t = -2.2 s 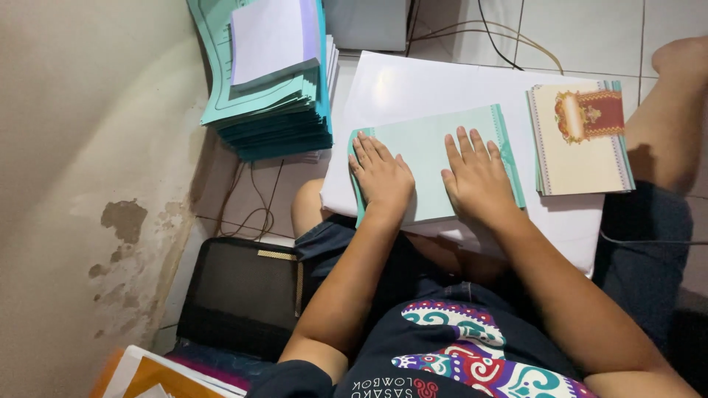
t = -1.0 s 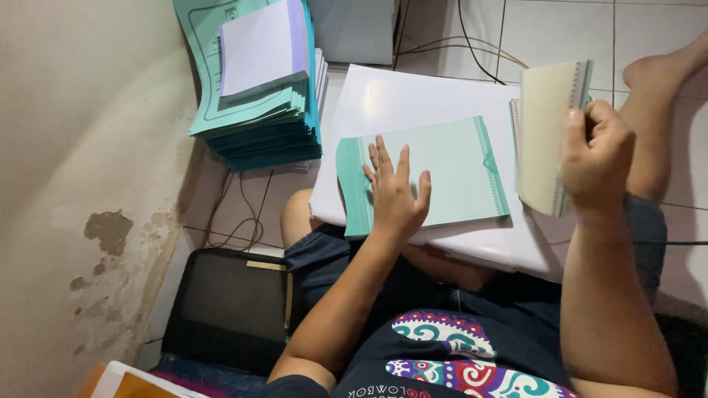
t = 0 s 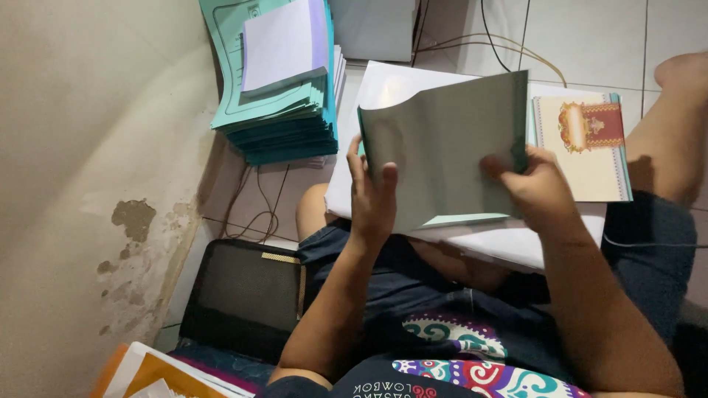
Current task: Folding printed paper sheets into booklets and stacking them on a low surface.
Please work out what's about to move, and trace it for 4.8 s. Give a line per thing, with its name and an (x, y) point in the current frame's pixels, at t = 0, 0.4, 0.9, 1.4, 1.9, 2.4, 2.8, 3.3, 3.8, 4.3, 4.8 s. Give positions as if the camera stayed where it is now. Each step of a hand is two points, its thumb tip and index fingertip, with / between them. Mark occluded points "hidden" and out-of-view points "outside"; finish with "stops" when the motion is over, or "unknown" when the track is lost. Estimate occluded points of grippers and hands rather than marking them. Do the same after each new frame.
cream and red printed card with mint inside: (445, 153) (446, 164) (438, 166) (436, 168) (441, 166) stops
cream and red printed card with mint inside: (581, 147) (581, 147) (581, 147) (581, 147) (581, 147) (581, 147) (581, 147) (581, 147) (581, 147) (584, 131) (434, 138)
left hand: (393, 160)/(363, 136) (387, 176)/(374, 170) (385, 181)/(370, 170) (386, 181)/(369, 171) (405, 176)/(385, 150) (416, 178)/(395, 152) (423, 179)/(396, 150) (425, 165)/(400, 138) (422, 169)/(397, 138) (411, 171)/(403, 144) (400, 164)/(414, 158)
right hand: (489, 164)/(488, 161) (493, 166)/(509, 168) (490, 167)/(506, 162) (489, 172)/(511, 158) (424, 187)/(434, 150) (430, 187)/(437, 151) (429, 160)/(436, 128) (437, 162)/(441, 131) (542, 209)/(554, 163) (581, 173)/(583, 164) (478, 184)/(483, 159)

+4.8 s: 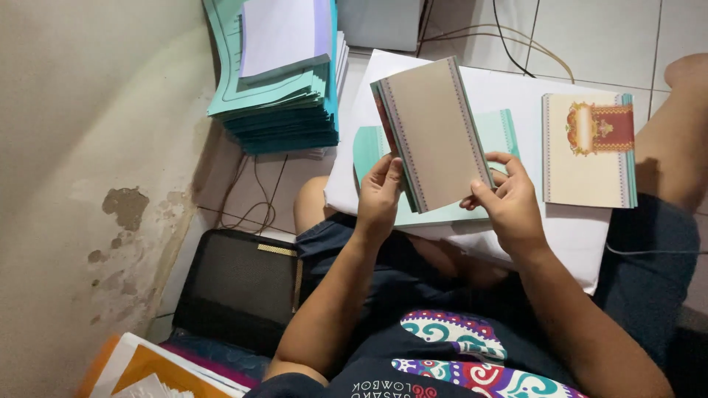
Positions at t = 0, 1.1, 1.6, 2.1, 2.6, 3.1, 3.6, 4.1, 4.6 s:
cream and red printed card with mint inside: (434, 135) (437, 157) (436, 164) stops
left hand: (398, 161)/(413, 155) (383, 173)/(368, 174) (385, 182)/(363, 180) (386, 183)/(361, 181) (387, 184)/(350, 164) (419, 170)/(399, 143) (402, 146)/(379, 123) (401, 147)/(377, 126) (388, 135)/(378, 118)
right hand: (477, 183)/(482, 158) (492, 153)/(503, 148) (492, 161)/(502, 155) (491, 163)/(503, 157) (449, 174)/(459, 133) (430, 181)/(433, 145) (427, 149)/(432, 119) (426, 158)/(432, 127) (392, 232)/(401, 173)

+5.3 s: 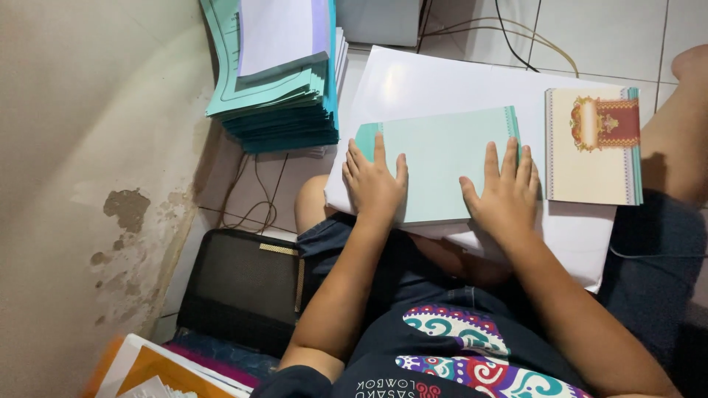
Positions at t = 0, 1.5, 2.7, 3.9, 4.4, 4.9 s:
cream and red printed card with mint inside: (593, 146) (589, 108) (454, 143) (450, 160) stops
left hand: (405, 156)/(378, 136) (398, 163)/(398, 135) (403, 157)/(382, 141) (395, 176)/(378, 158) (403, 172)/(367, 125) (423, 176)/(405, 145)
right hand: (460, 179)/(491, 148) (605, 132)/(603, 133) (515, 151)/(521, 153) (507, 168)/(528, 143) (428, 184)/(435, 147) (430, 181)/(433, 144)

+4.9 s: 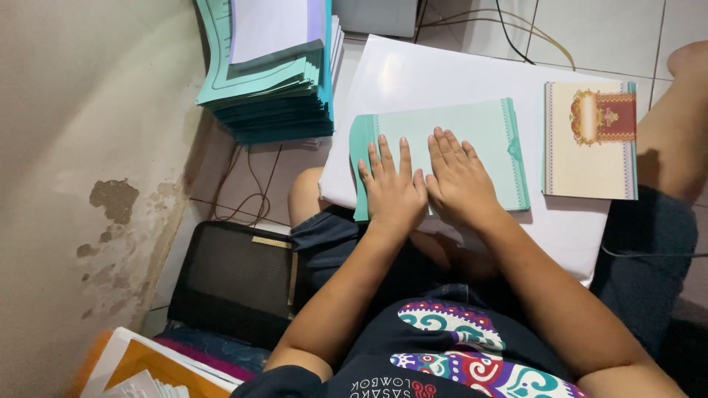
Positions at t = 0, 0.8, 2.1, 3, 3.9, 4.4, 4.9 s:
cream and red printed card with mint inside: (591, 140) (591, 140) (591, 140) (591, 140) (592, 138) (520, 125) (445, 152)
left hand: (422, 173)/(404, 141) (380, 130)/(373, 116) (398, 156)/(382, 130) (445, 178)/(427, 141) unknown
right hand: (429, 178)/(432, 140) (383, 227)/(391, 163) (414, 217)/(397, 173) (451, 179)/(447, 143) (557, 146)/(561, 149) (554, 148)/(552, 159) (491, 163)/(448, 163)

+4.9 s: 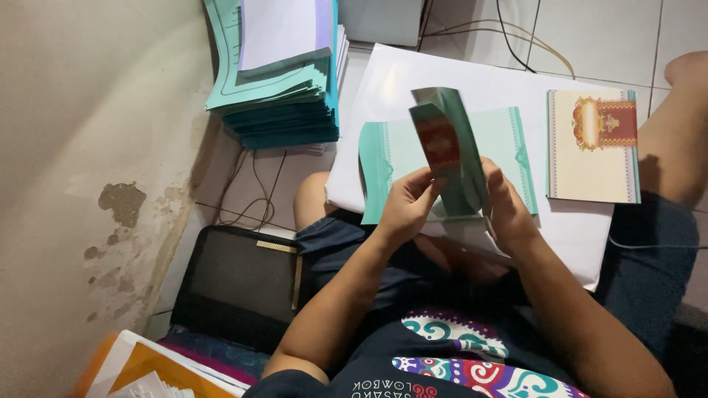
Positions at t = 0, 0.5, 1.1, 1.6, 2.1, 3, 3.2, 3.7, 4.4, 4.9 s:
cream and red printed card with mint inside: (451, 153) (454, 138) (451, 161) (452, 161) (455, 162) (450, 164) stops
left hand: (445, 181)/(455, 171) (406, 155)/(377, 138) (395, 178)/(378, 164) (396, 179)/(378, 164) (396, 184)/(375, 159) (423, 158)/(394, 133) (424, 159)/(394, 133) (405, 154)/(365, 133) (409, 152)/(384, 127) (452, 165)/(429, 132)
right hand: (496, 166)/(453, 165) (512, 160)/(520, 178) (513, 175)/(524, 177) (516, 175)/(524, 175) (431, 175)/(441, 139) (435, 179)/(444, 143) (435, 170)/(442, 136) (460, 171)/(499, 133) (447, 176)/(452, 142) (514, 153)/(521, 141)

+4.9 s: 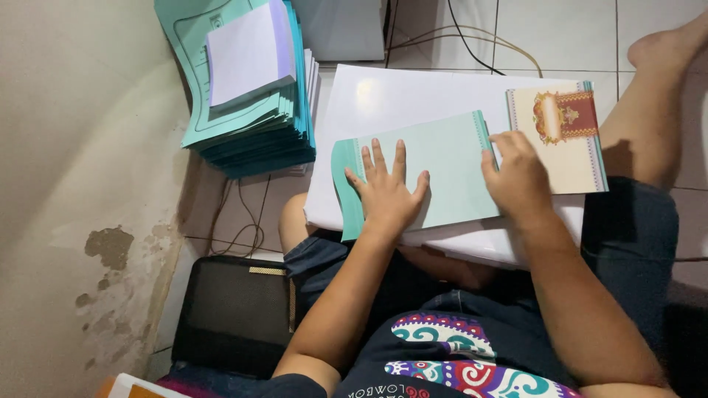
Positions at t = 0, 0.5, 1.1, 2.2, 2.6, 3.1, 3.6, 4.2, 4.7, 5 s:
cream and red printed card with mint inside: (556, 137) (557, 140) (552, 139) (421, 169) (431, 153) (421, 168) (422, 170) stops
left hand: (425, 174)/(400, 144) (424, 174)/(399, 142) (423, 173)/(398, 141) (404, 182)/(413, 168) (385, 174)/(343, 152) (372, 188)/(353, 179) (374, 191)/(354, 182) (375, 196)/(352, 185) (396, 177)/(375, 153) (400, 180)/(374, 155)
right hand: (484, 156)/(489, 142) (520, 151)/(544, 147) (512, 155)/(539, 147) (430, 178)/(457, 137) (488, 164)/(491, 166) (476, 166)/(487, 169) (477, 171)/(491, 170) (415, 191)/(427, 149) (415, 192)/(419, 156) (407, 165)/(412, 132)

